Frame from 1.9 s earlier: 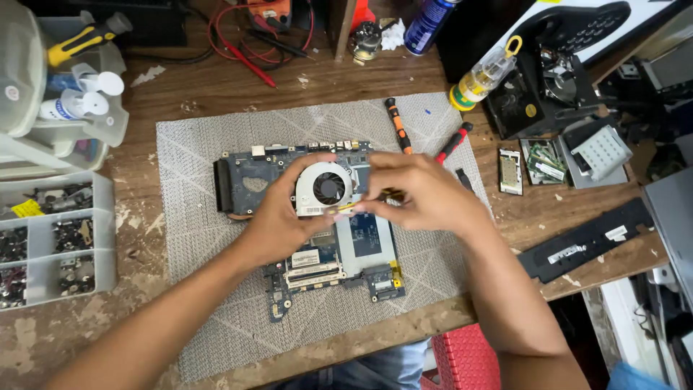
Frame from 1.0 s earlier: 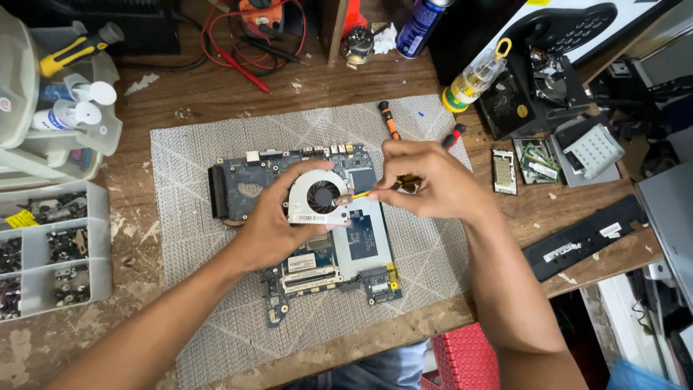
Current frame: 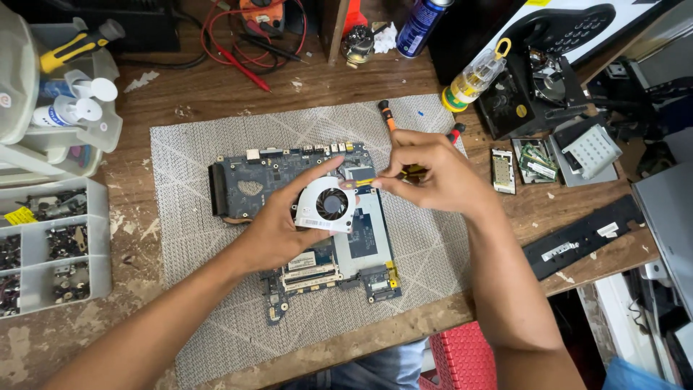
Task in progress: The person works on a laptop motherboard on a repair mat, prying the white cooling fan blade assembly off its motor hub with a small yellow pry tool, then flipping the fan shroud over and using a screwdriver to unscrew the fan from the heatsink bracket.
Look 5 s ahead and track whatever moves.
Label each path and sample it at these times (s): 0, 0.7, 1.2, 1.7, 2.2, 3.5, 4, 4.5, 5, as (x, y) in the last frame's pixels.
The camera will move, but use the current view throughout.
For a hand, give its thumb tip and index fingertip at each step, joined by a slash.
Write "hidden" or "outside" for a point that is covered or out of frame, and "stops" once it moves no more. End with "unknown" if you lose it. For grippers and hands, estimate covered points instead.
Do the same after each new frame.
silver and black laptop cooling fan: (327, 205) (328, 208) (321, 200) (320, 195) (318, 190) (320, 194) (321, 195) (324, 199) (330, 204)
small yellow-handled brush: (388, 179) (362, 182) (336, 213) (351, 182) (359, 199) (381, 175) (380, 178) (358, 183) (348, 190)
left hand: (329, 230)/(337, 153) (332, 233)/(340, 157) (319, 222)/(318, 172) (325, 220)/(318, 164) (314, 216)/(301, 163) (312, 222)/(306, 167) (321, 220)/(318, 167) (320, 224)/(322, 167) (322, 230)/(329, 177)
right hand: (380, 186)/(388, 186) (353, 188)/(362, 189) (333, 219)/(343, 219) (345, 188)/(358, 193) (351, 206)/(365, 207) (371, 179)/(384, 182) (372, 181)/(382, 183) (350, 188)/(362, 191) (345, 193)/(359, 199)

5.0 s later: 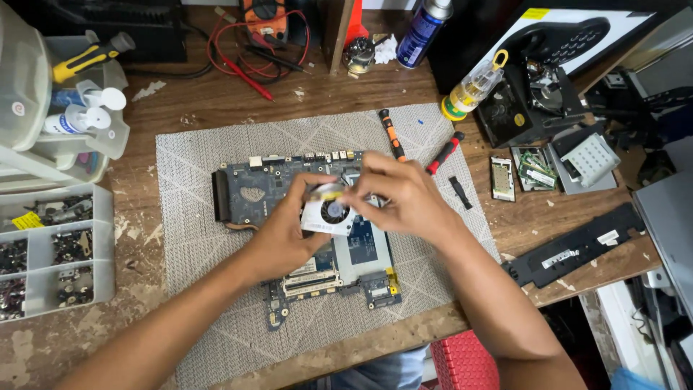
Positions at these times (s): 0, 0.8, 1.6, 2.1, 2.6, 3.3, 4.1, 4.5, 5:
silver and black laptop cooling fan: (330, 210) (324, 203) (324, 205) (322, 201) (323, 203) (321, 199) (323, 202) (326, 202) (312, 191)
small yellow-handled brush: (349, 196) (390, 188) (344, 219) (357, 213) (361, 187) (357, 203) (339, 207) (358, 182) (380, 192)
left hand: (323, 235)/(330, 183) (319, 228)/(317, 172) (324, 233)/(323, 175) (321, 232)/(318, 174) (317, 229)/(314, 173) (317, 224)/(312, 168) (323, 232)/(327, 175) (328, 223)/(322, 170) (315, 219)/(303, 165)
right hand: (346, 199)/(359, 205) (381, 194)/(391, 194) (339, 225)/(353, 226) (350, 217)/(364, 220) (354, 191)/(368, 198) (352, 209)/(362, 207) (335, 216)/(347, 217) (348, 186)/(363, 188) (371, 196)/(379, 196)

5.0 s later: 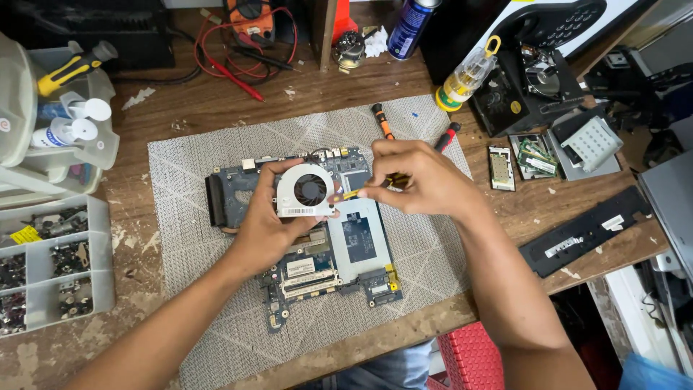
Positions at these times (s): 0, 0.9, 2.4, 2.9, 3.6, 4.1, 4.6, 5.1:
silver and black laptop cooling fan: (305, 191) (311, 194) (310, 193) (310, 194) (320, 204) (308, 195) (303, 190) (309, 193)
small yellow-handled brush: (372, 188) (347, 203) (356, 202) (353, 203) (340, 192) (374, 179) (366, 199) (362, 198)
left hand: (310, 218)/(295, 164) (311, 220)/(301, 163) (314, 219)/(300, 164) (313, 218)/(301, 165) (310, 231)/(310, 175) (311, 219)/(295, 165) (308, 215)/(292, 161) (313, 217)/(298, 162)
right hand: (364, 193)/(372, 193) (342, 212)/(356, 208) (349, 211)/(360, 209) (348, 210)/(355, 209) (333, 196)/(347, 201) (367, 186)/(376, 185) (359, 205)/(368, 205) (352, 205)/(364, 205)

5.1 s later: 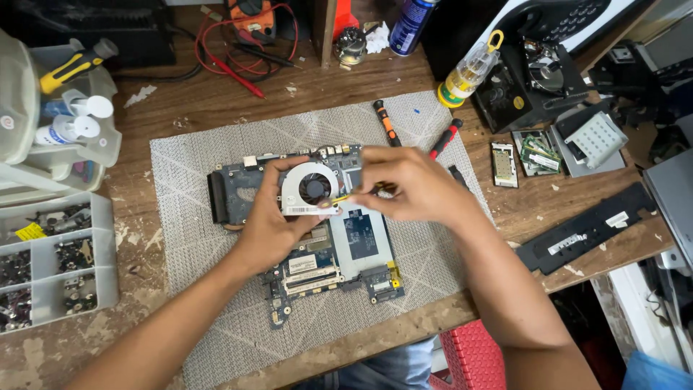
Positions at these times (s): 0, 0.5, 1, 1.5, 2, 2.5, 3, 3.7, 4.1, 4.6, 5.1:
silver and black laptop cooling fan: (311, 190) (316, 194) (318, 197) (307, 187) (322, 201) (313, 191) (315, 194) (315, 193) (312, 188) (314, 189) (318, 198)
small yellow-handled brush: (364, 194) (356, 199) (352, 184) (366, 186) (355, 183) (368, 195) (362, 190) (363, 183) (402, 147) (362, 199) (362, 199)
left hand: (315, 213)/(300, 158) (315, 217)/(307, 162) (315, 219)/(307, 163) (309, 212)/(294, 158) (313, 228)/(312, 172) (316, 216)/(303, 161) (319, 218)/(307, 163) (318, 217)/(305, 162) (329, 217)/(300, 158) (317, 208)/(307, 187) (321, 223)/(303, 167)
right hand: (354, 201)/(366, 201) (350, 206)/(364, 204) (345, 188)/(358, 192) (361, 190)/(370, 189) (348, 188)/(360, 191) (359, 202)/(372, 203) (352, 197)/(364, 198) (355, 187)/(369, 191) (399, 133)/(405, 126) (352, 173)/(354, 146) (344, 207)/(330, 171)

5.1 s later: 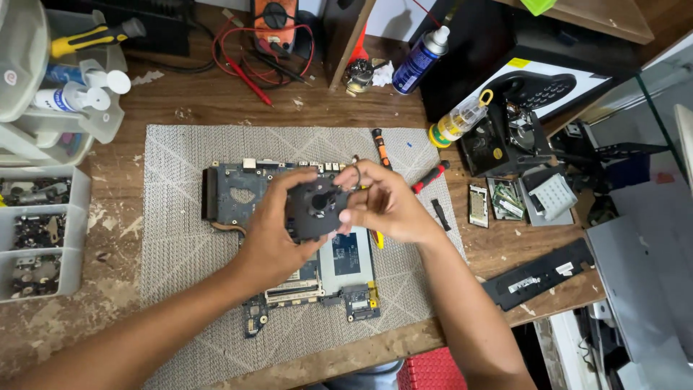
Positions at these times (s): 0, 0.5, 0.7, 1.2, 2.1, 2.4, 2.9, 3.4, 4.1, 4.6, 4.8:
silver and black laptop cooling fan: (318, 209) (321, 202) (317, 203) (319, 211) (315, 205) (316, 205) (316, 205) (313, 205) (306, 209) (303, 214) (302, 214)
left hand: (316, 234)/(310, 177) (329, 243)/(315, 170) (330, 240)/(315, 172) (328, 242)/(320, 178) (329, 238)/(308, 176) (328, 238)/(308, 175) (329, 238)/(309, 176) (326, 237)/(308, 176) (331, 234)/(304, 170) (324, 235)/(313, 177) (320, 234)/(313, 179)
right hand: (343, 221)/(334, 185) (346, 214)/(336, 179) (342, 212)/(333, 176) (346, 214)/(328, 162) (344, 207)/(320, 180) (344, 208)/(316, 185) (344, 209)/(317, 196) (339, 214)/(347, 183) (329, 224)/(307, 198) (316, 235)/(345, 202) (314, 235)/(336, 202)

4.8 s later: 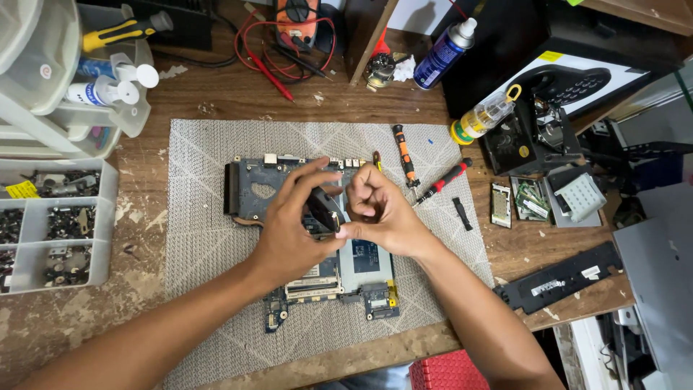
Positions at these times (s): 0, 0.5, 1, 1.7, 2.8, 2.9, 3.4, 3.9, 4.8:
silver and black laptop cooling fan: (325, 210) (321, 212) (325, 208) (327, 201) (347, 210) (347, 211) (343, 197) stops
small yellow-handled brush: (379, 167) (379, 167) (379, 167) (379, 167) (379, 167) (435, 203) (460, 173) (417, 184) (392, 216)
left hand: (342, 231)/(337, 175) (341, 235)/(338, 178) (341, 228)/(336, 173) (346, 227)/(328, 164) (340, 209)/(339, 178) (336, 211)/(340, 179) (336, 214)/(326, 170) (332, 209)/(329, 170) (345, 233)/(344, 164)
right hand: (336, 232)/(359, 198) (338, 232)/(328, 193) (340, 224)/(360, 207) (340, 217)/(350, 197) (396, 194)/(396, 181) (392, 194)/(390, 185) (392, 176)/(386, 172) (379, 185)/(375, 181) (361, 210)/(355, 214)

